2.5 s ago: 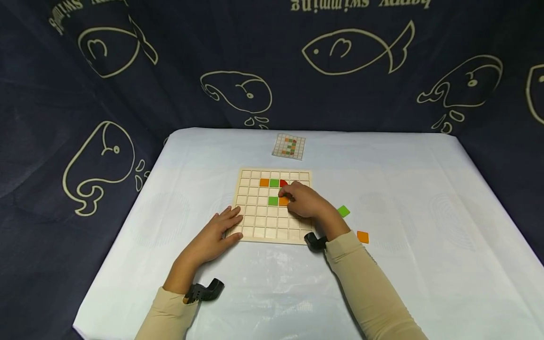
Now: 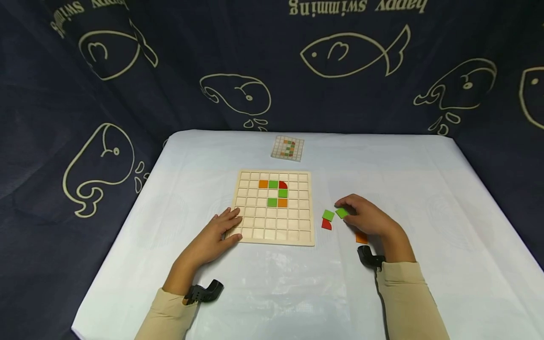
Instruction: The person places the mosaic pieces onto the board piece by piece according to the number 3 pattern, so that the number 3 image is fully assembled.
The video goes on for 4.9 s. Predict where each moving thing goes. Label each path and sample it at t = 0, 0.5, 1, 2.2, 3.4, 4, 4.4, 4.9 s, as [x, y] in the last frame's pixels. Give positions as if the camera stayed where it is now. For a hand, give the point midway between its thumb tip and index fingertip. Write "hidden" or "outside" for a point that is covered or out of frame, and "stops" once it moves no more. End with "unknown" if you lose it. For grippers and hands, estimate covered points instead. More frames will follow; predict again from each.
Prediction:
green square tile: [342, 213] [341, 212] [340, 210] [339, 207] [308, 204] [293, 205] [286, 208] [283, 212]
right hand: [343, 213] [343, 213] [342, 212] [341, 210] [310, 206] [294, 207] [285, 209] [284, 211]

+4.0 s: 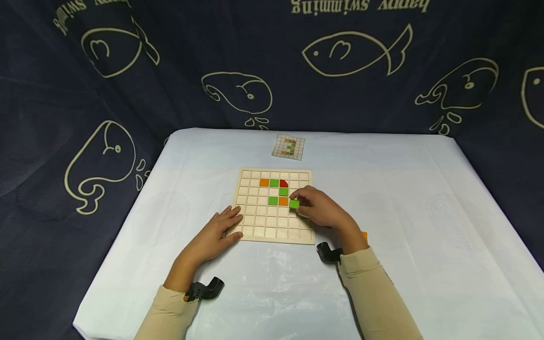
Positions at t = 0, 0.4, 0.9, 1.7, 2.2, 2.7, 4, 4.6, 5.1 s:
green square tile: [294, 204] [287, 206] [284, 210] stops
right hand: [294, 205] [286, 208] [284, 210] [284, 212] [301, 208] [328, 209] stops

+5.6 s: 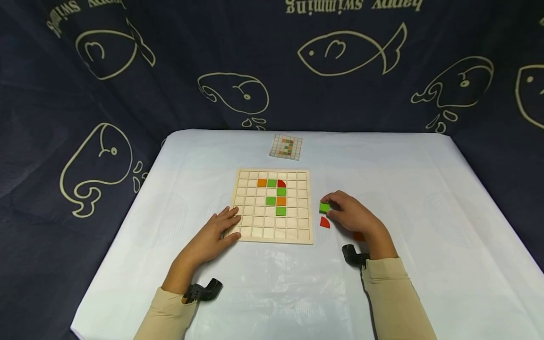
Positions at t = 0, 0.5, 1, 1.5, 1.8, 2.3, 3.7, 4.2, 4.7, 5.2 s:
green square tile: [325, 208] [315, 204] [301, 206] [289, 210] [283, 212] [275, 215] [269, 220] stops
right hand: [327, 210] [317, 207] [303, 207] [290, 212] [284, 213] [275, 216] [270, 222] [270, 221] [275, 216] [305, 211]

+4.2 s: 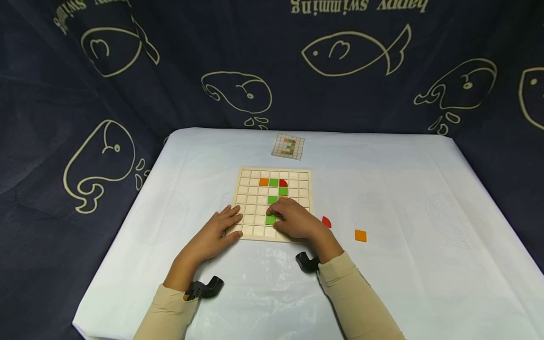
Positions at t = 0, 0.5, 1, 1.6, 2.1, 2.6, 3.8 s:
right hand: [272, 221] [277, 216] [307, 211] [322, 221] stops

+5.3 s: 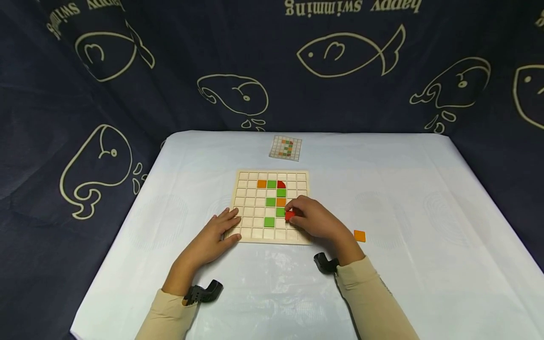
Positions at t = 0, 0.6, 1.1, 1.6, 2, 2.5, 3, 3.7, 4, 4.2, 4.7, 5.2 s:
red quarter-circle tile: [290, 216] [282, 220] stops
right hand: [289, 217] [282, 221] [280, 223] [280, 223] [280, 222] [281, 223] [310, 216] [360, 225] [366, 231] [364, 234] stops

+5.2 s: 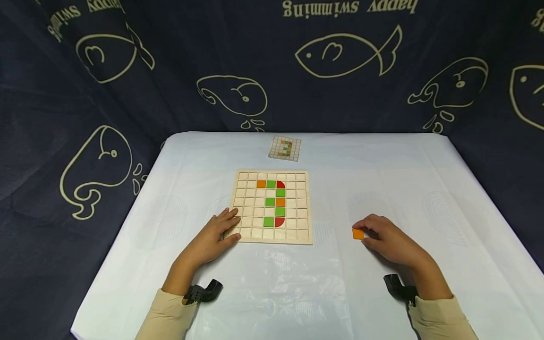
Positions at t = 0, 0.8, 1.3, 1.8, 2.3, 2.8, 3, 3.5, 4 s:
orange square tile: [358, 233] [359, 231] [359, 227] [350, 221] [335, 214] [315, 210] [309, 210] [293, 210] hidden
right hand: [361, 236] [361, 233] [361, 229] [352, 223] [337, 216] [317, 211] [310, 211] [294, 211] unknown

